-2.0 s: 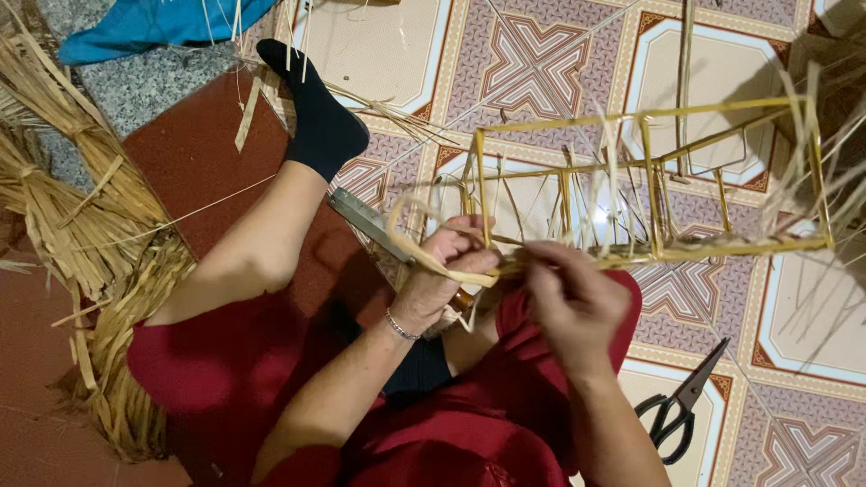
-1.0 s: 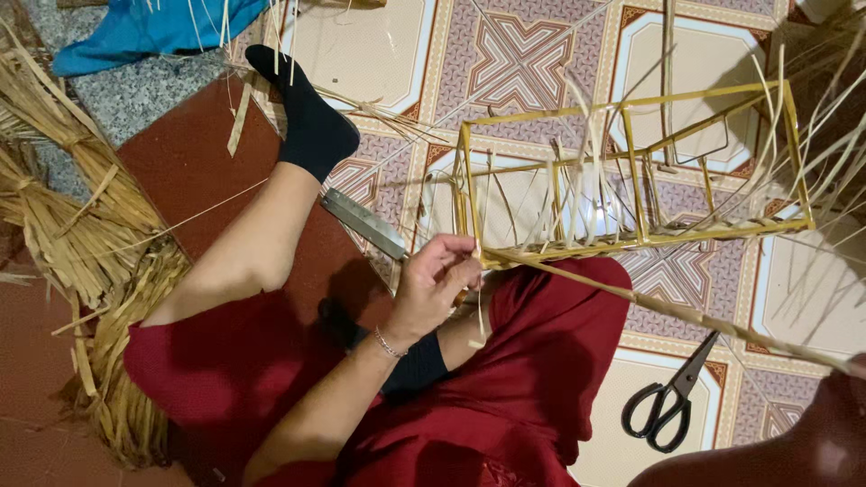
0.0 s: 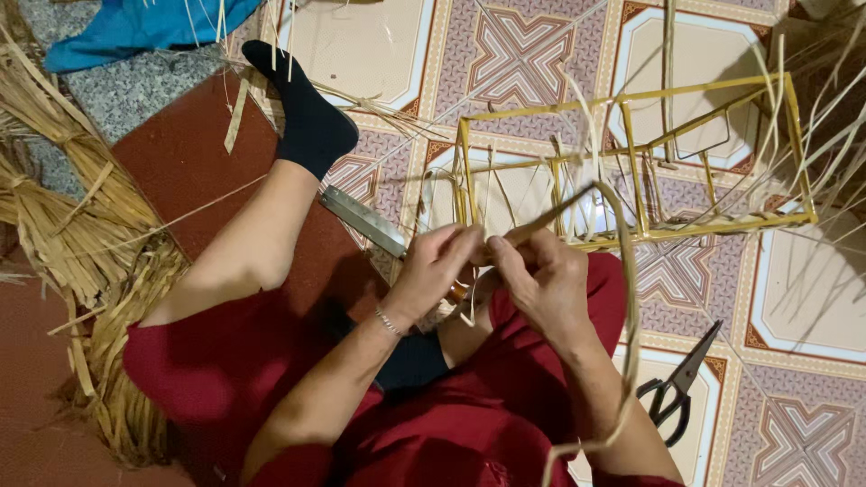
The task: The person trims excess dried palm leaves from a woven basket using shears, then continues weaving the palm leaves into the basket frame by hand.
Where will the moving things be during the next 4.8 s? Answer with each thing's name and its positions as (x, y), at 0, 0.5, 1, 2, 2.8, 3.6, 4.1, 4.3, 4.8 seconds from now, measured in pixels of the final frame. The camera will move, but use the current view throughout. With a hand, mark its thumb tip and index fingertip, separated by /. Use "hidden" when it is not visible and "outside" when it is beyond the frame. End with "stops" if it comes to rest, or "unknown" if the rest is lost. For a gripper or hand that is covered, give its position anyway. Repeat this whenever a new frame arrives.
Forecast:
yellow wire basket frame: (632, 172) (647, 172) (643, 181) (655, 185) (649, 178) (650, 177) (646, 170) (638, 168) (629, 167)
dried palm leaf strip: (625, 241) (653, 294) (661, 260) hidden (435, 159) (437, 163) (501, 290) (518, 347) (551, 356)
left hand: (475, 237)/(482, 239) (491, 230)/(478, 247) (485, 232)/(463, 218) (567, 222)/(550, 182) (503, 245)/(492, 236) (514, 267)/(495, 269) (502, 266)/(483, 230) (494, 260)/(483, 235) (496, 267)/(497, 250)
right hand: (497, 243)/(503, 239) (549, 267)/(550, 268) (673, 265)/(658, 245) (535, 292)/(537, 274) (520, 294)/(511, 271) (502, 283)/(528, 272) (523, 355)/(533, 365) (555, 431)/(565, 435) (595, 405)/(598, 379)

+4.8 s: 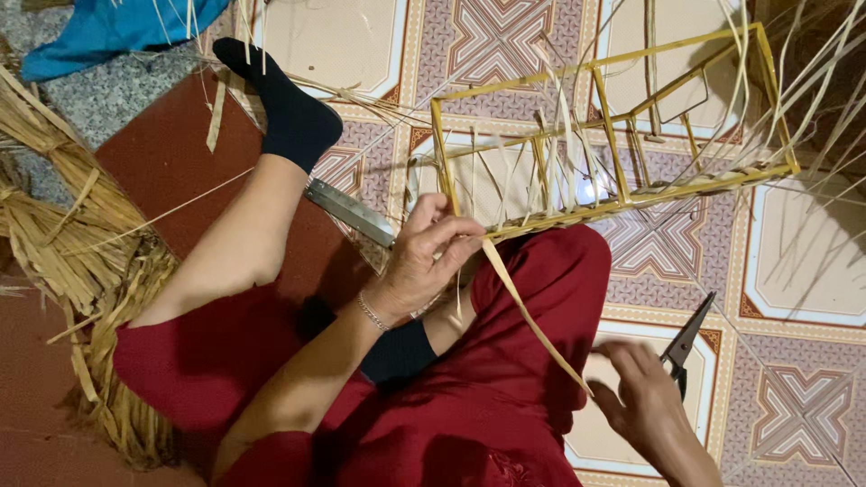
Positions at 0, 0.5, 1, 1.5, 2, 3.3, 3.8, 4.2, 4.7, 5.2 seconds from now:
yellow wire basket frame: (612, 138) (626, 139) (626, 141) (628, 142) (629, 142) (630, 144) (632, 146) (623, 147) (624, 142) (632, 145)
dried palm leaf strip: (541, 335) (499, 268) (537, 324) (568, 324) (645, 274) (471, 309) (493, 344) (480, 290) (543, 317) (510, 268)
left hand: (483, 249)/(482, 232) (480, 258)/(450, 191) (475, 250)/(467, 235) (477, 251)/(483, 234) (462, 253)/(476, 228) (488, 215)/(484, 205) (495, 238)/(494, 238) (486, 231)/(494, 230) (479, 242)/(495, 235) (491, 257)/(495, 218)
right hand: (594, 385)/(597, 358) (498, 284)/(498, 295) (550, 348)/(558, 370) (597, 347)/(581, 366) (677, 299)/(692, 275) (508, 264)/(503, 241) (502, 255)/(514, 247) (506, 263)/(512, 268) (588, 381)/(584, 369) (517, 281)/(520, 283)

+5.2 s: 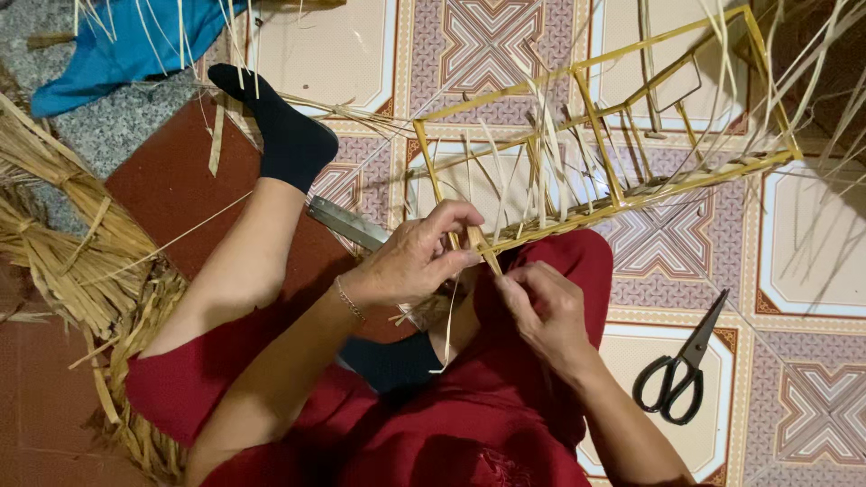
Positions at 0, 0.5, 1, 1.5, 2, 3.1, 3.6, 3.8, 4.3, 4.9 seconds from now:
dried palm leaf strip: (495, 268) (549, 291) (657, 282) (494, 306) (491, 308) (493, 299) (496, 308) (502, 307) (505, 354) (512, 358)
left hand: (474, 258)/(476, 219) (477, 280)/(479, 256) (480, 278)/(476, 243) (472, 245)/(471, 224) (478, 221)/(474, 218) (493, 231)/(502, 219) (485, 231)/(495, 220) (482, 233)/(490, 223) (476, 237)/(492, 235) (480, 239)/(498, 228)
right hand: (504, 280)/(508, 282) (567, 296)/(577, 320) (633, 288)/(646, 259) (510, 326)/(517, 343) (509, 263)/(507, 244) (504, 262)/(514, 245) (503, 262)/(514, 246) (502, 262)/(515, 247) (500, 264)/(511, 246) (501, 261)/(511, 261)

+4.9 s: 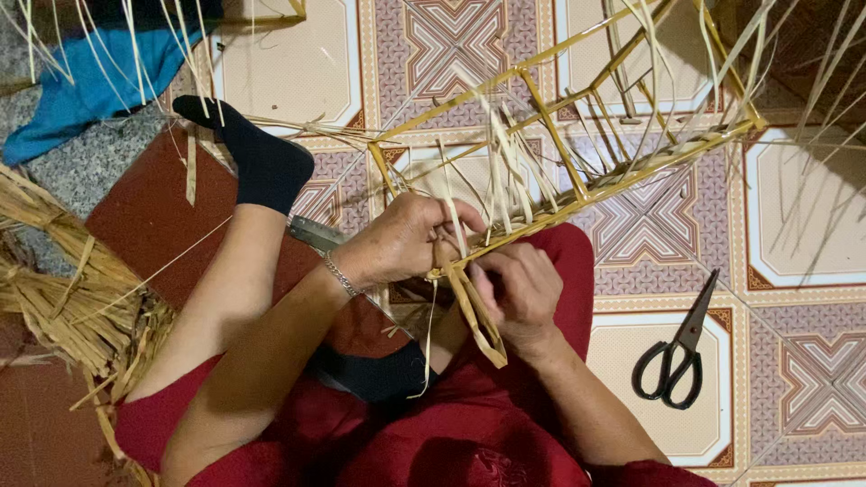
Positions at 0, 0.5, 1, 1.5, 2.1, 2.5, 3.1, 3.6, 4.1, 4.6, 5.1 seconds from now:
dried palm leaf strip: (498, 361) (489, 366) (488, 363) (554, 283) (491, 261) (504, 277) (508, 251) (506, 267) (510, 271) (520, 288) (522, 291)
left hand: (457, 245)/(474, 233) (453, 249)/(471, 243) (454, 254)/(467, 252) (443, 266)/(463, 253) (470, 245)/(460, 246) (468, 242)/(461, 244) (441, 227)/(459, 236) (472, 243)/(446, 187) (450, 200)/(461, 194) (463, 217)/(456, 203) (463, 234)/(470, 229)
right hand: (480, 265)/(489, 264) (481, 272)/(486, 260) (478, 263)/(487, 270) (622, 312)/(629, 309) (496, 259)/(521, 272) (510, 283)/(531, 295) (551, 271)/(549, 245) (520, 262)/(517, 294) (536, 248)/(513, 246) (485, 256)/(480, 244) (484, 254)/(482, 240)

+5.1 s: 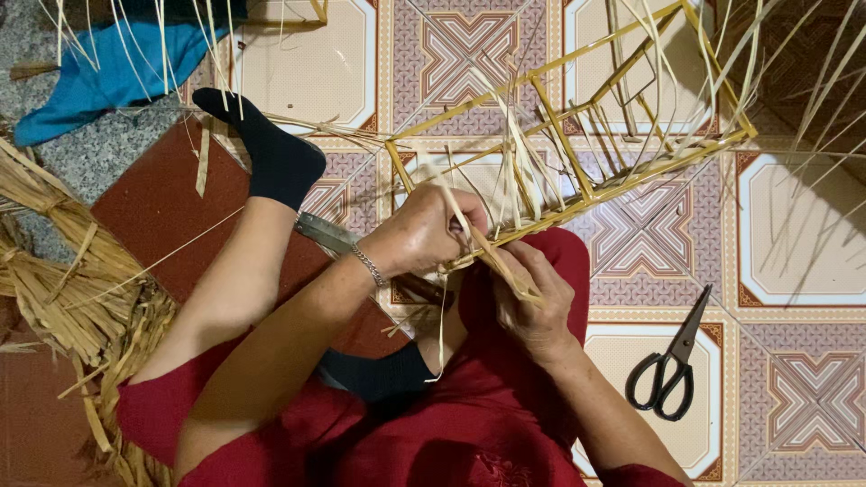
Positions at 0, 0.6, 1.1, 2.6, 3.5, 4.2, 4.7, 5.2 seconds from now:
dried palm leaf strip: (530, 298) (499, 287) (533, 314) (657, 275) (510, 286) (532, 287) (534, 297) (534, 297)
left hand: (474, 240)/(481, 236) (467, 247)/(486, 242) (481, 266)/(491, 240) (499, 231)/(495, 215) (468, 240)/(493, 213) (487, 211)/(504, 214) (498, 233)/(501, 220) (504, 237)/(511, 224)
right hand: (495, 260)/(495, 246) (516, 304)/(522, 301) (565, 363)/(561, 354) (611, 292)/(595, 286) (519, 298)/(541, 319) (518, 266)/(522, 250) (516, 263)/(518, 243) (512, 264)/(517, 245)

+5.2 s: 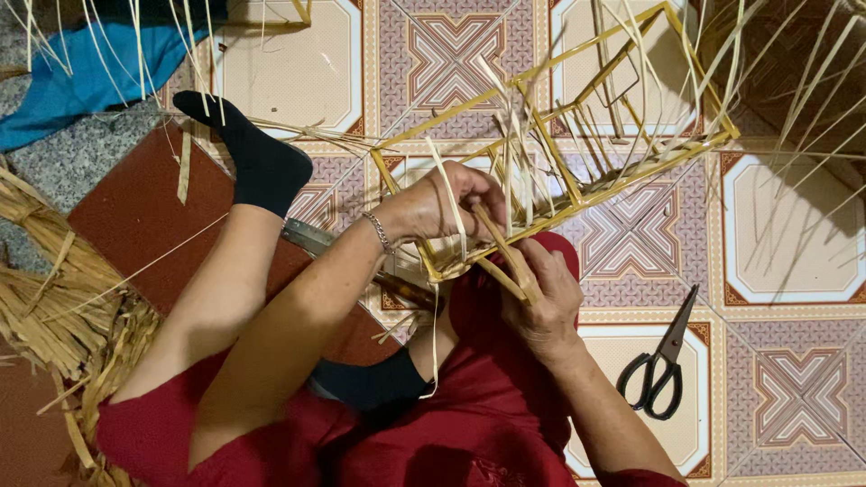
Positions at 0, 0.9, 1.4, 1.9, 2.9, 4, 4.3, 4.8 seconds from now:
dried palm leaf strip: (526, 295) (532, 306) (535, 310) (512, 266) (548, 364) (523, 286) (517, 270) (511, 265)
left hand: (496, 234)/(502, 222) (483, 253)/(491, 244) (481, 248)/(491, 239) (462, 249)/(487, 236) (481, 248)/(488, 229) (486, 213)/(500, 211) (473, 287)/(485, 229) (475, 257)/(458, 260)
right hand: (504, 262)/(509, 243) (494, 261)/(509, 251) (491, 261)/(505, 253) (542, 279)/(552, 284) (498, 256)/(505, 257) (532, 302)/(533, 277) (529, 284)/(529, 270) (520, 276)/(524, 272)

